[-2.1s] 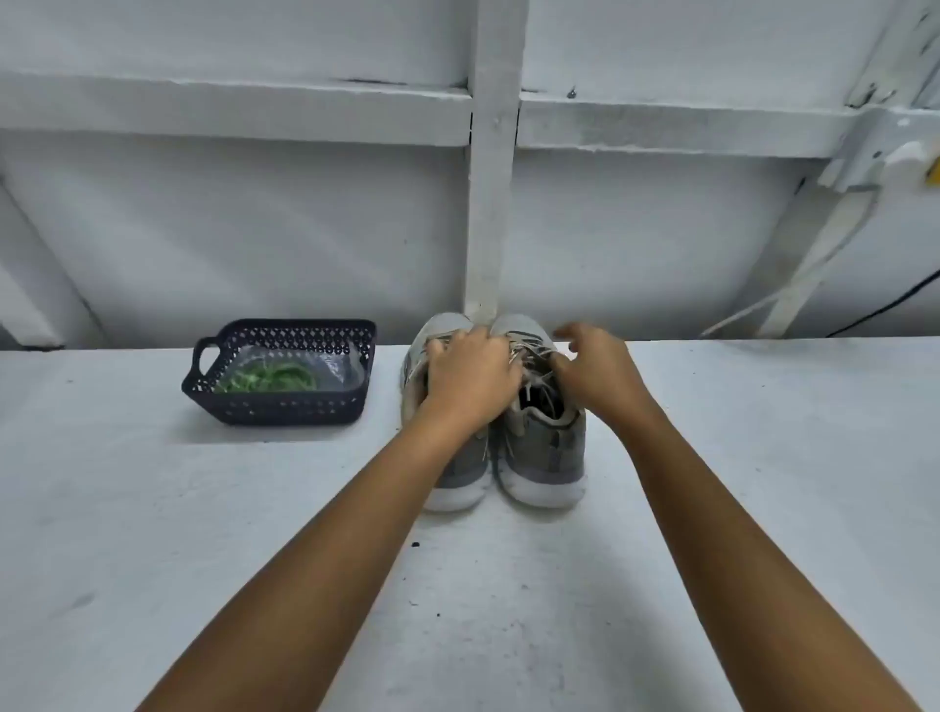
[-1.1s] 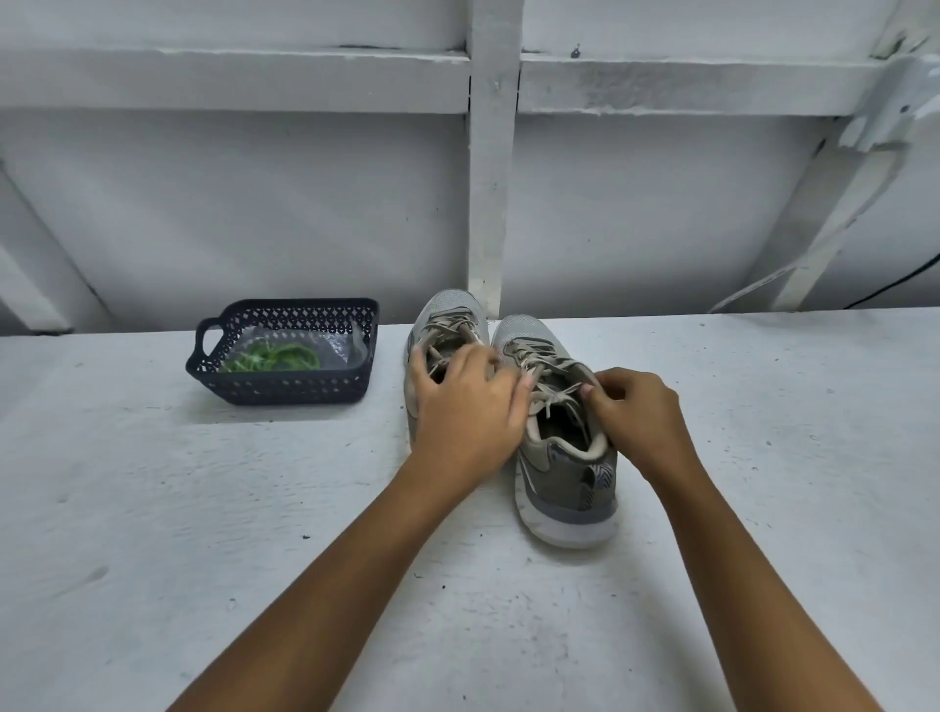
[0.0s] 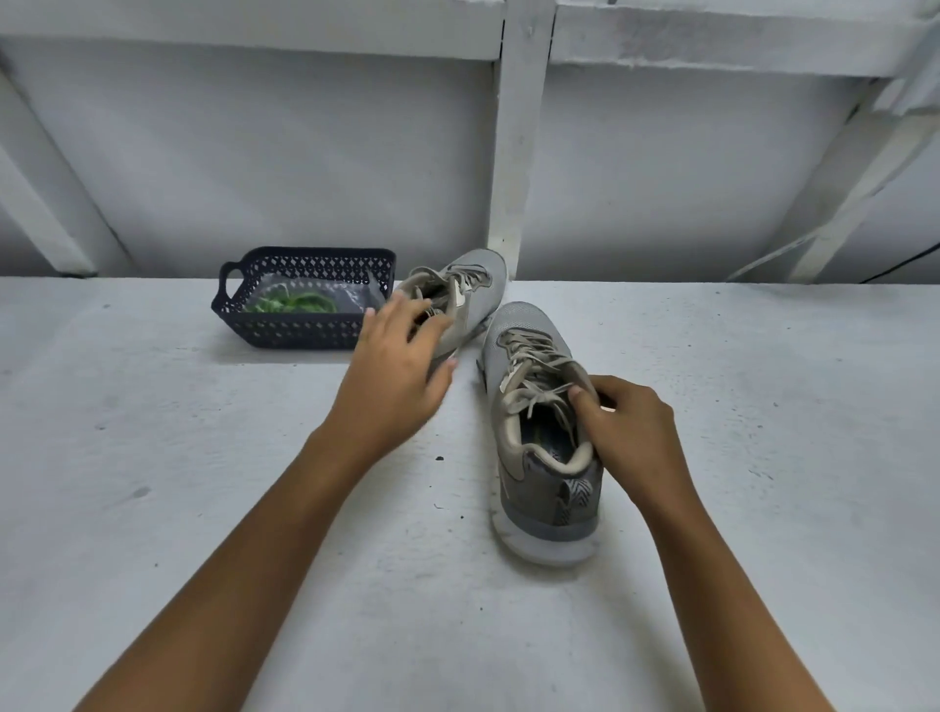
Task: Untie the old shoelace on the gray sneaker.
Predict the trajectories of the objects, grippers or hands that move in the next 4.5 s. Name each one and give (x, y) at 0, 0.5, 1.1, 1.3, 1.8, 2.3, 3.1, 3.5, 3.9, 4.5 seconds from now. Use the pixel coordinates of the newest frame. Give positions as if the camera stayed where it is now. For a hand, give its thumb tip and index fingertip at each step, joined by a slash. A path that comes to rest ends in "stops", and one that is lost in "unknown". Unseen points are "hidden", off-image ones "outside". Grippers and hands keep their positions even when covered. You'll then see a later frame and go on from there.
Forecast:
gray shoelace: (535, 371) (537, 371) (530, 365) (521, 364) (528, 367) (559, 369) (534, 360) (544, 367) (544, 362) (544, 359)
left hand: (453, 361)/(443, 328) (528, 391)/(524, 390) (485, 351)/(493, 363) (432, 321)/(445, 333) (470, 360)/(496, 345) (546, 397)/(540, 382) (520, 394)/(506, 362) (527, 405)/(509, 353) (521, 405)/(513, 356) (520, 406)/(513, 358)
right hand: (580, 382)/(563, 383) (575, 384)/(563, 380) (574, 388)/(563, 381) (572, 388)/(563, 380) (551, 390)/(556, 383) (654, 310)/(595, 356) (593, 348)/(574, 354) (585, 374)/(575, 379) (592, 333)/(585, 348) (608, 339)/(589, 363)

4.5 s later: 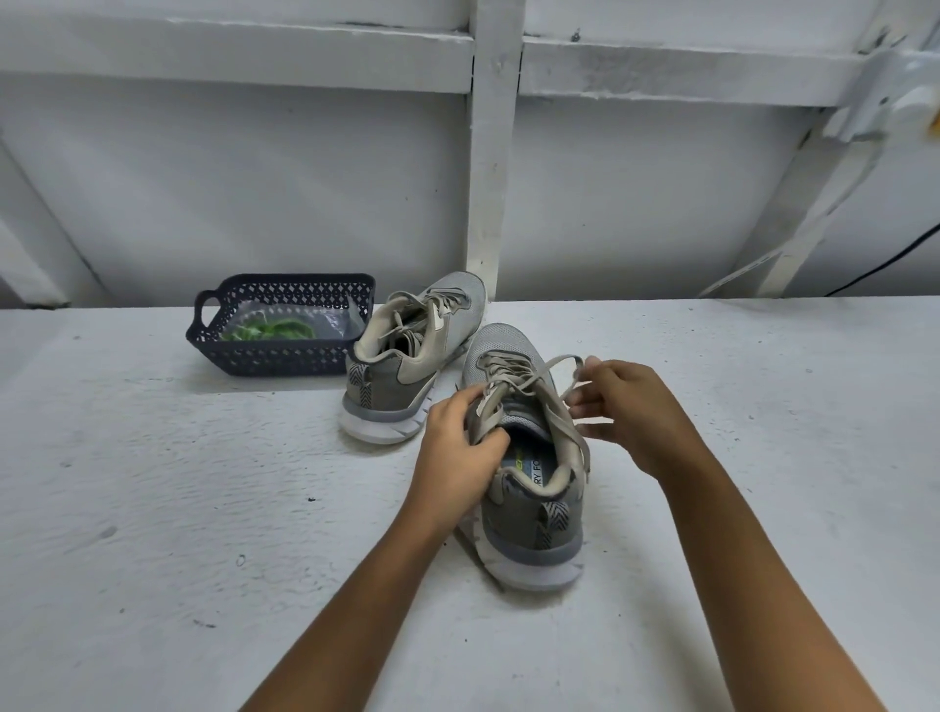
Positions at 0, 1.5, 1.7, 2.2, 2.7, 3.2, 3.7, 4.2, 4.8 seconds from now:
gray shoelace: (523, 380) (518, 379) (514, 378) (511, 376) (506, 379) (505, 375) (506, 379) (504, 377) (513, 377)
left hand: (500, 428)/(492, 380) (515, 412)/(491, 381) (484, 384)/(493, 396) (468, 337)/(477, 346) (490, 377)/(485, 405) (498, 378)/(492, 407) (491, 378)/(493, 409) (430, 354)/(409, 415) (486, 380)/(494, 379)
right hand: (584, 359)/(567, 383) (606, 357)/(593, 396) (544, 393)/(553, 405) (548, 399)/(552, 403) (550, 402)/(554, 403) (552, 401)/(554, 404) (551, 402)/(552, 404) (560, 387)/(555, 394) (550, 375)/(542, 379)

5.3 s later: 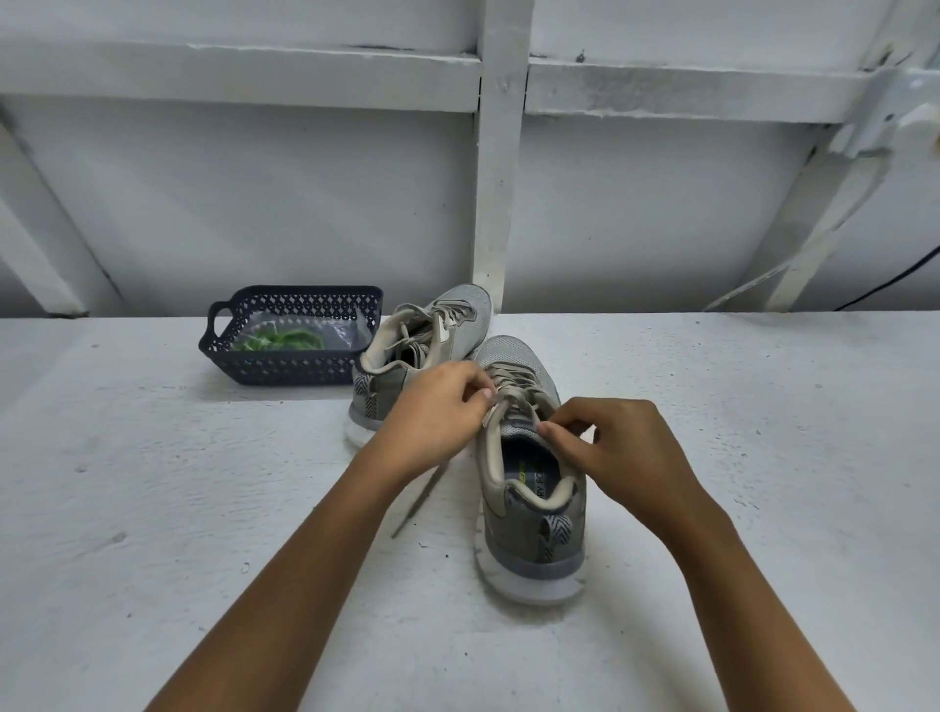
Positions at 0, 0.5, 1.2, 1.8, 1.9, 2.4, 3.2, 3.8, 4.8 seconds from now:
left hand: (487, 383)/(495, 386) (513, 449)/(505, 405) (511, 450)/(498, 393) (508, 450)/(497, 393) (510, 448)/(498, 393) (502, 446)/(494, 391) (507, 449)/(497, 392) (497, 385)/(510, 388) (503, 388)/(504, 390)
right hand: (538, 424)/(544, 436) (548, 395)/(543, 404) (547, 394)/(543, 403) (577, 358)/(569, 377) (597, 338)/(581, 365) (611, 339)/(593, 363) (563, 384)/(559, 404) (553, 393)/(553, 412) (552, 397)/(555, 412)

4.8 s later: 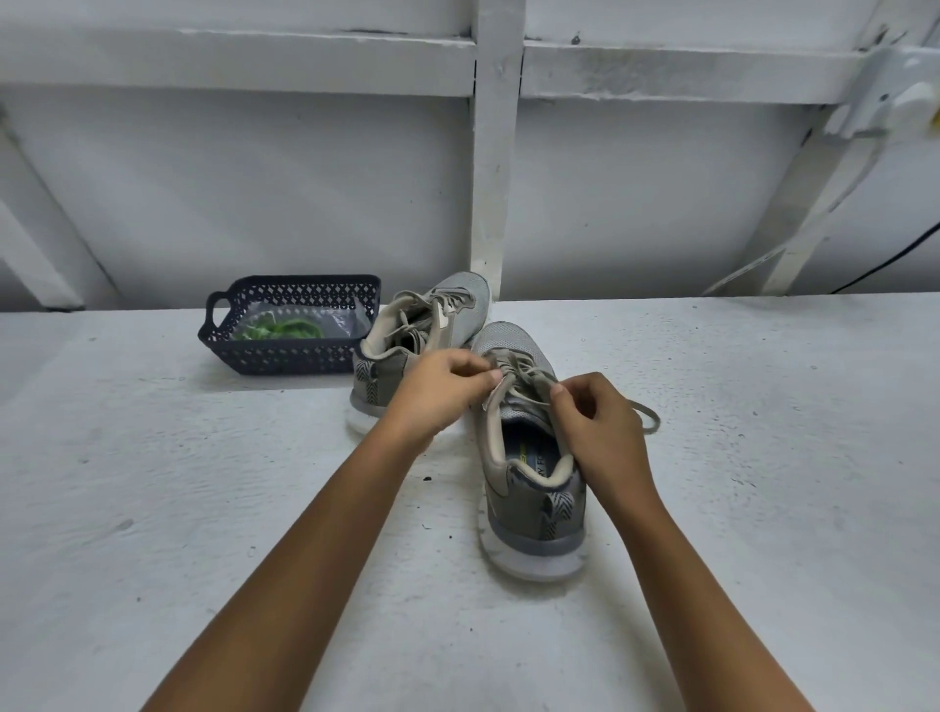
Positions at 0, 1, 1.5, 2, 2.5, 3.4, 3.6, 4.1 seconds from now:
left hand: (503, 372)/(504, 373) (496, 354)/(498, 381) (489, 353)/(491, 378) (445, 329)/(456, 346) (497, 369)/(498, 378) (494, 366)/(502, 366) (508, 365)/(511, 371) (512, 434)/(503, 365)
right hand: (552, 379)/(555, 395) (557, 382)/(556, 394) (552, 379)/(554, 395) (556, 382)/(556, 397) (551, 380)/(554, 396) (553, 362)/(553, 376) (544, 372)/(540, 385) (553, 358)/(552, 379)

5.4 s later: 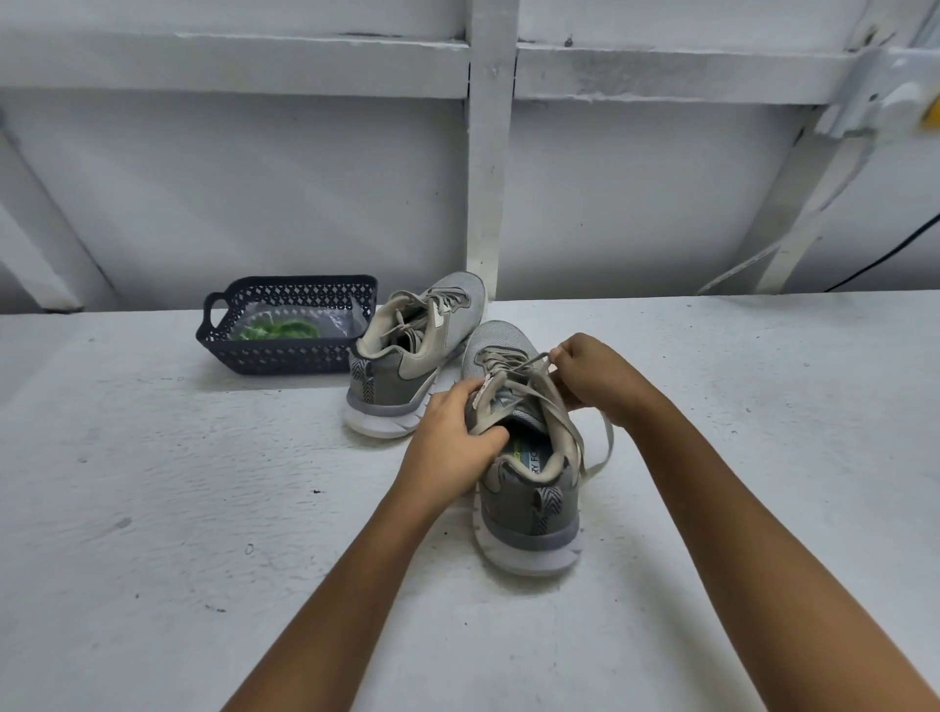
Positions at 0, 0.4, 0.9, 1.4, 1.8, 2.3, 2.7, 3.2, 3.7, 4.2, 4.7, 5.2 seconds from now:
left hand: (501, 434)/(492, 381) (502, 433)/(490, 382) (501, 433)/(491, 380) (501, 432)/(492, 379) (502, 432)/(491, 379) (497, 430)/(487, 377) (499, 427)/(486, 376) (497, 425)/(488, 373) (497, 424)/(487, 371) (487, 362)/(495, 362) (497, 371)/(503, 377) (489, 337)/(492, 329)
right hand: (550, 348)/(545, 376) (538, 362)/(539, 368) (536, 370)/(538, 380) (530, 363)/(532, 373) (539, 347)/(536, 373) (559, 318)/(551, 351) (594, 309)/(582, 329) (590, 314)/(579, 330) (577, 337)/(563, 350) (569, 346)/(568, 379) (536, 401)/(541, 384) (544, 385)/(549, 392)

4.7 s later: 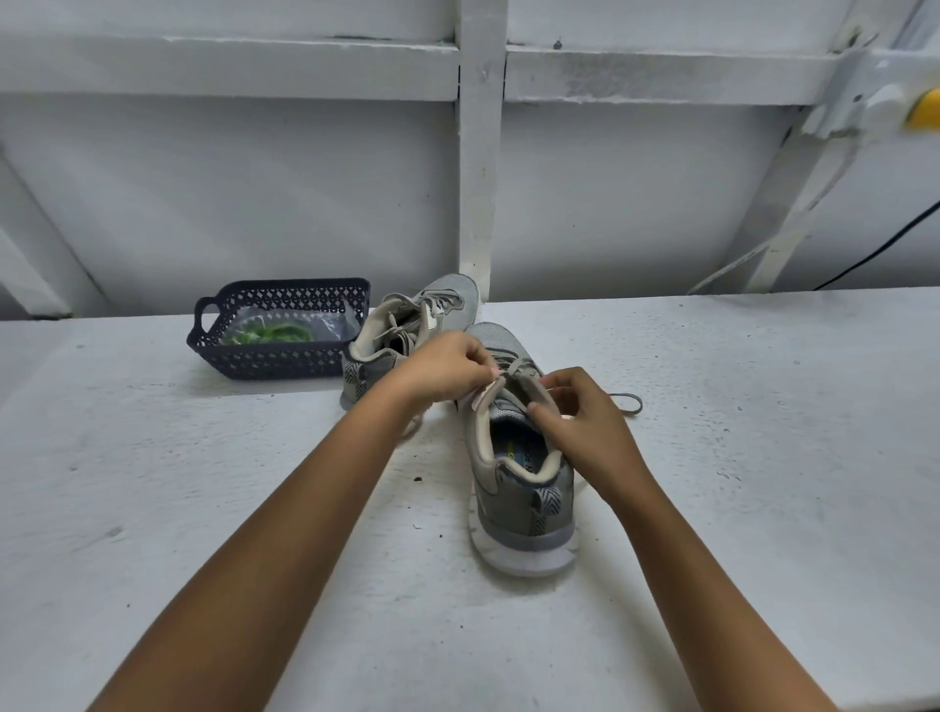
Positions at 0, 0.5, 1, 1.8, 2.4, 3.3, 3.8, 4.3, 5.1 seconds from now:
gray shoelace: (510, 371) (508, 368) (501, 368) (490, 363) (479, 356) (479, 356) (474, 354) (462, 349) (504, 368)
left hand: (491, 372)/(496, 379) (482, 339)/(484, 330) (474, 345)/(484, 355) (449, 318)/(452, 323) (436, 311)/(447, 319) (479, 354)/(485, 370) (479, 361)/(487, 374) (435, 371)/(436, 407) (479, 351)/(476, 354)
right hand: (530, 402)/(535, 385) (538, 386)/(543, 393) (538, 385)/(542, 396) (539, 386)/(546, 400) (542, 386)/(547, 400) (540, 386)/(543, 399) (537, 388)/(544, 401) (546, 363)/(538, 389) (533, 347)/(540, 367)

